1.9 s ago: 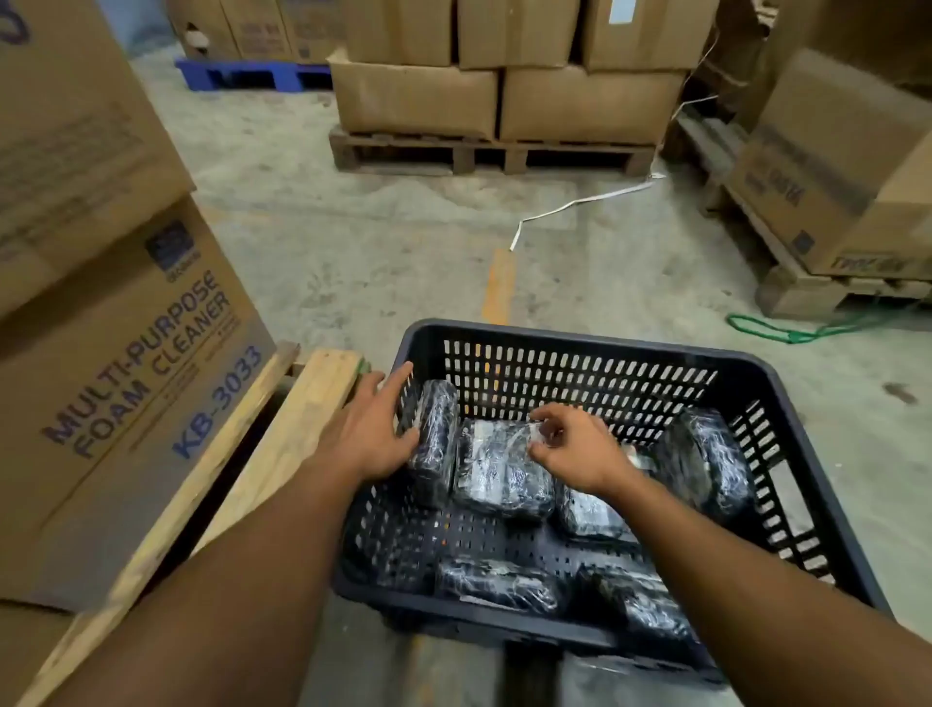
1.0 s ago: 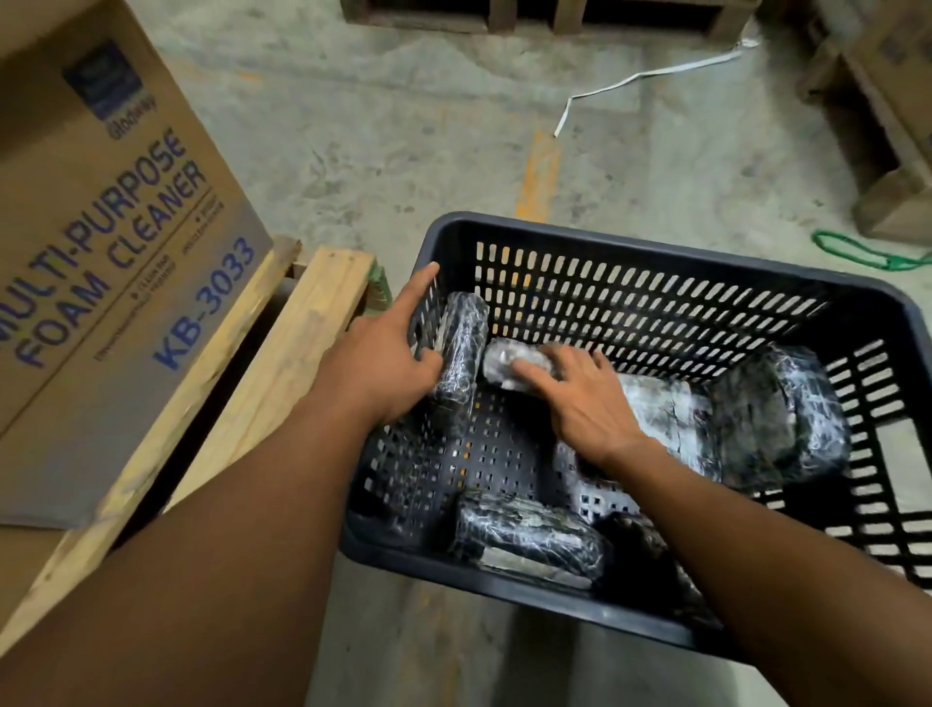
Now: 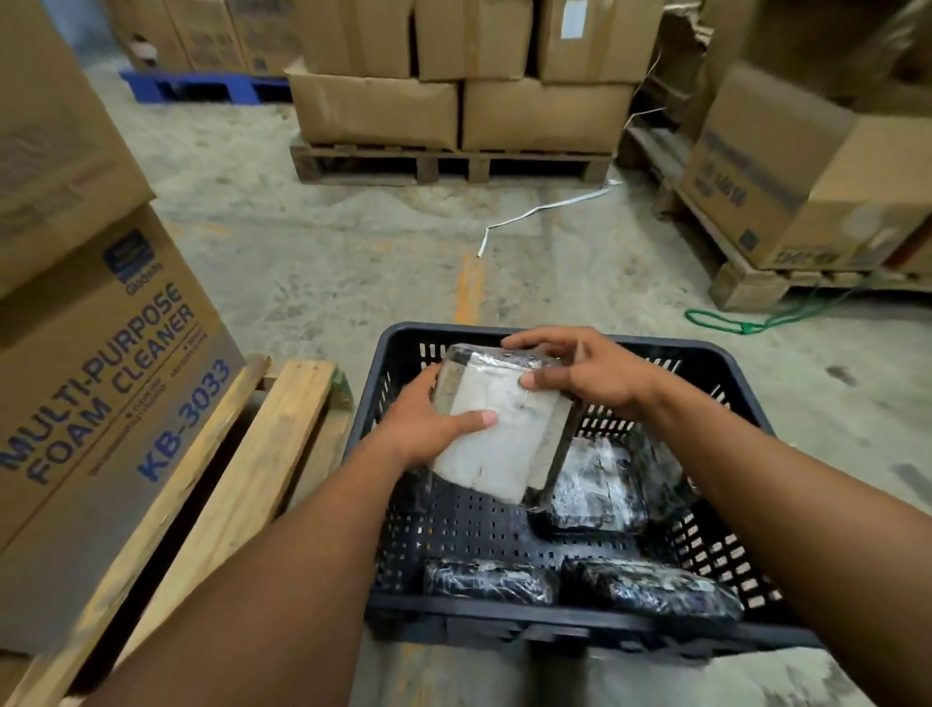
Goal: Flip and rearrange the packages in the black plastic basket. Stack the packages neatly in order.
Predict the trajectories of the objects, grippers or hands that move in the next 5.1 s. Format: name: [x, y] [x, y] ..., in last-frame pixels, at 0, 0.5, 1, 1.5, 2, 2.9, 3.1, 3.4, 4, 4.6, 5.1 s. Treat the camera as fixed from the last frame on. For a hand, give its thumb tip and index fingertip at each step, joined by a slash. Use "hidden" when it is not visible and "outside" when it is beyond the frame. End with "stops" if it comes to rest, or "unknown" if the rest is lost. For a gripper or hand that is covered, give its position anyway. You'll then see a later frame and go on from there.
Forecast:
black plastic-wrapped package with white label: [504, 424] [510, 435] [466, 451] [455, 452] [455, 452] [455, 452] [455, 452] hidden hidden hidden hidden
black plastic-wrapped package with white label: [415, 437] [415, 437] [415, 437] [428, 430] [478, 395] [499, 431] [496, 451] [489, 450] [439, 436] [453, 456] [453, 456]
black plastic-wrapped package with white label: [489, 582] [489, 582] [489, 582] [489, 582] [489, 582] [489, 582] [489, 582] [489, 582] [489, 582] [489, 582] [508, 517]
left hand: [495, 415]/[466, 371] [419, 380]/[386, 330] [403, 423]/[374, 353] [381, 403]/[376, 357] [450, 389]/[407, 341] [411, 415]/[363, 364] [424, 419]/[369, 358] [420, 424]/[376, 360] [413, 419]/[370, 357] [431, 437]/[395, 368] [452, 452]/[434, 403]
right hand: [521, 377]/[506, 342] [523, 422]/[554, 362] [498, 451]/[525, 415] [418, 436]/[439, 392] [526, 405]/[531, 357] [519, 429]/[543, 404] [519, 454]/[540, 432] [518, 456]/[545, 432] [473, 454]/[495, 434] [511, 557]/[486, 557] [525, 479]/[520, 462]

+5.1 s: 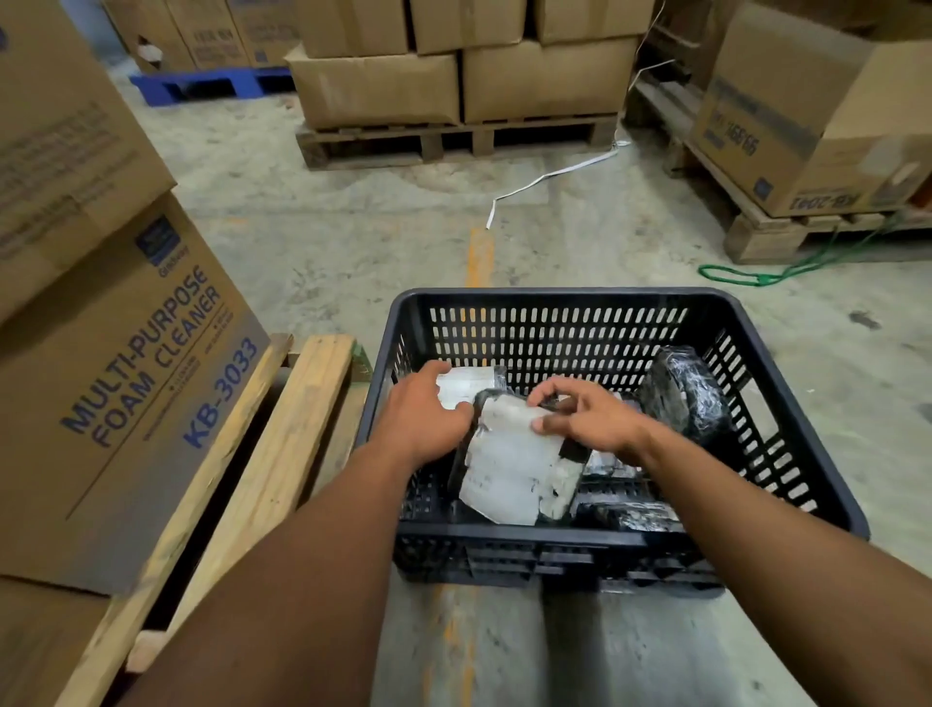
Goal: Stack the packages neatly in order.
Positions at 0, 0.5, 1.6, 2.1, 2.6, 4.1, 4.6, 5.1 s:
black plastic-wrapped package with white label: [520, 461] [518, 388] [464, 393] stops
black plastic-wrapped package with white label: [612, 455] [612, 455] [612, 455] [612, 455] [599, 432] [530, 327] [535, 362] [541, 377]
left hand: [464, 403]/[446, 361] [479, 349]/[462, 322] [417, 410]/[381, 339] [479, 418]/[465, 358] [515, 426]/[475, 366] [506, 326]/[456, 293] [513, 339]/[480, 298] [501, 346]/[478, 304]
right hand: [536, 427]/[529, 412] [556, 368]/[555, 323] [483, 376]/[515, 355] [548, 407]/[560, 387] [545, 470]/[544, 417] [565, 317]/[583, 307] [564, 336]/[583, 304] [561, 356]/[567, 314]

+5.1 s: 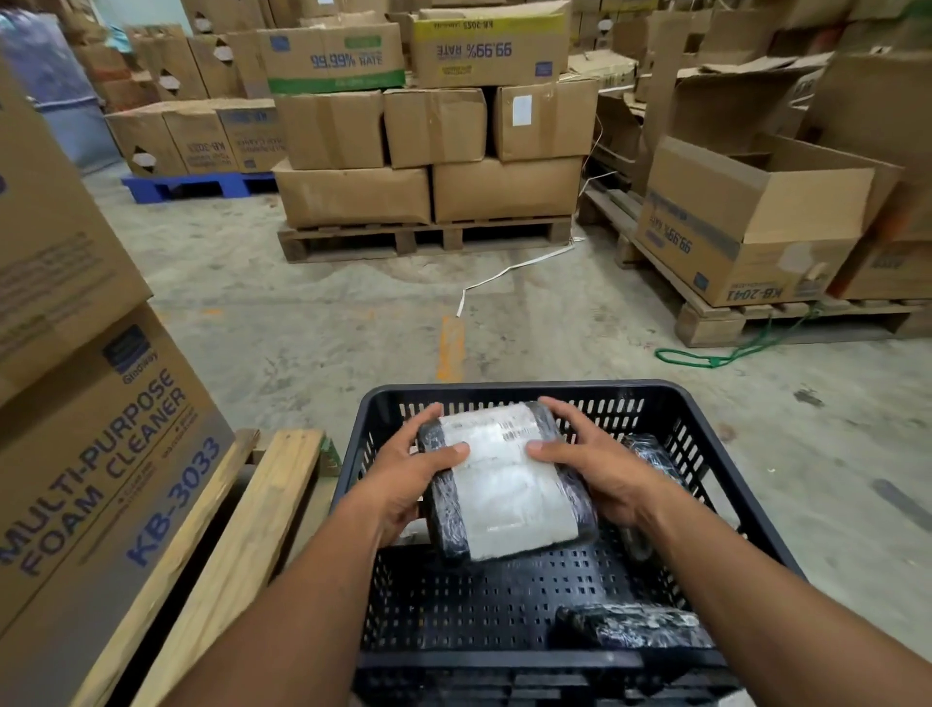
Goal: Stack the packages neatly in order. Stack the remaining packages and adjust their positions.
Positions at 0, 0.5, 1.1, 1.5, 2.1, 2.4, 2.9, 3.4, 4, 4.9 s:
black plastic-wrapped package with white label: [505, 481] [544, 500] [526, 504] [554, 536] stops
black plastic-wrapped package with white label: [651, 464] [651, 464] [651, 464] [638, 489] [634, 476] [623, 496] [530, 446] [510, 473] [521, 480] [540, 481]
left hand: [466, 448]/[445, 405] [468, 523]/[437, 463] [478, 549]/[436, 470] [496, 503]/[457, 465] [492, 516]/[454, 465] [496, 522]/[460, 461] [540, 536]/[510, 424] [483, 431]/[455, 417] [493, 432]/[455, 396] [463, 473]/[426, 439]
right hand: [525, 457]/[530, 412] [559, 490]/[587, 451] [543, 511]/[568, 483] [631, 468]/[642, 445] [615, 498]/[626, 454] [620, 480]/[627, 444] [576, 408]/[580, 400] [538, 423]/[540, 408] [535, 428]/[536, 407] [560, 471]/[576, 422]

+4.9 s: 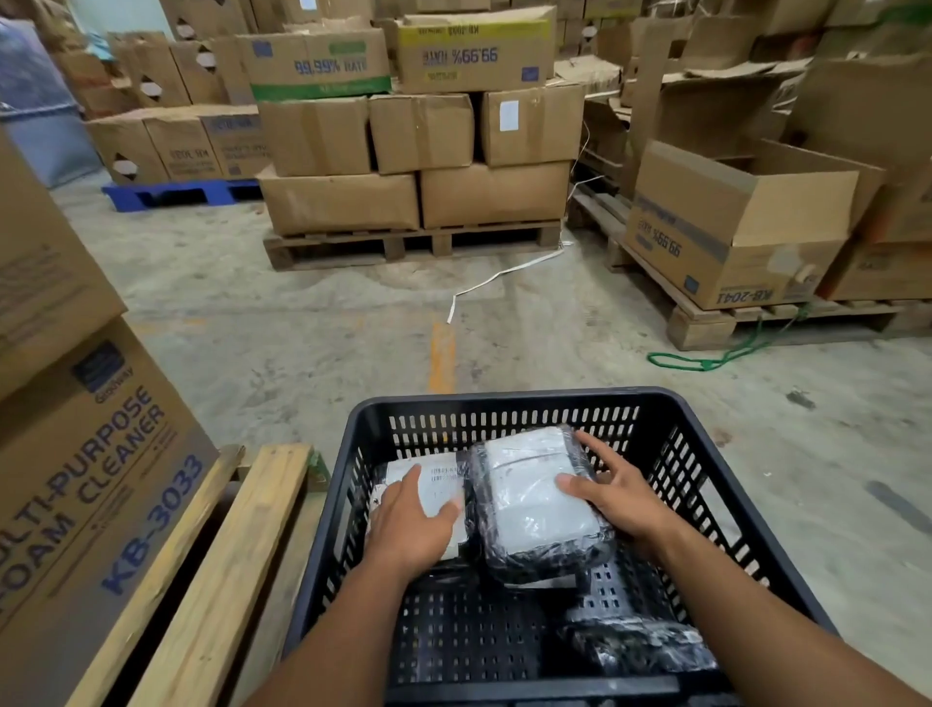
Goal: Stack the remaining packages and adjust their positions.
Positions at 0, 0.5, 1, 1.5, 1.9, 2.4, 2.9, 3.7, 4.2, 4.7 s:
black plastic-wrapped package with white label: [536, 503] [518, 500] [524, 511] [559, 582] stops
black plastic-wrapped package with white label: [638, 646] [638, 646] [638, 646] [628, 627] [620, 610] [571, 502] [520, 483] [540, 481] [562, 507] [529, 503]
left hand: [456, 489]/[417, 455] [483, 581]/[434, 487] [471, 553]/[432, 484] [495, 556]/[450, 489] [489, 556]/[448, 486] [537, 502]/[499, 464] [496, 470]/[458, 427] [487, 436]/[440, 412] [458, 539]/[427, 480] [472, 563]/[429, 484]
right hand: [555, 485]/[570, 433] [540, 510]/[559, 467] [565, 548]/[566, 517] [620, 613]/[595, 599] [600, 605]/[583, 568] [586, 451]/[595, 420] [550, 459]/[555, 440] [556, 453]/[570, 427] [579, 482]/[595, 462] [546, 473]/[562, 446]

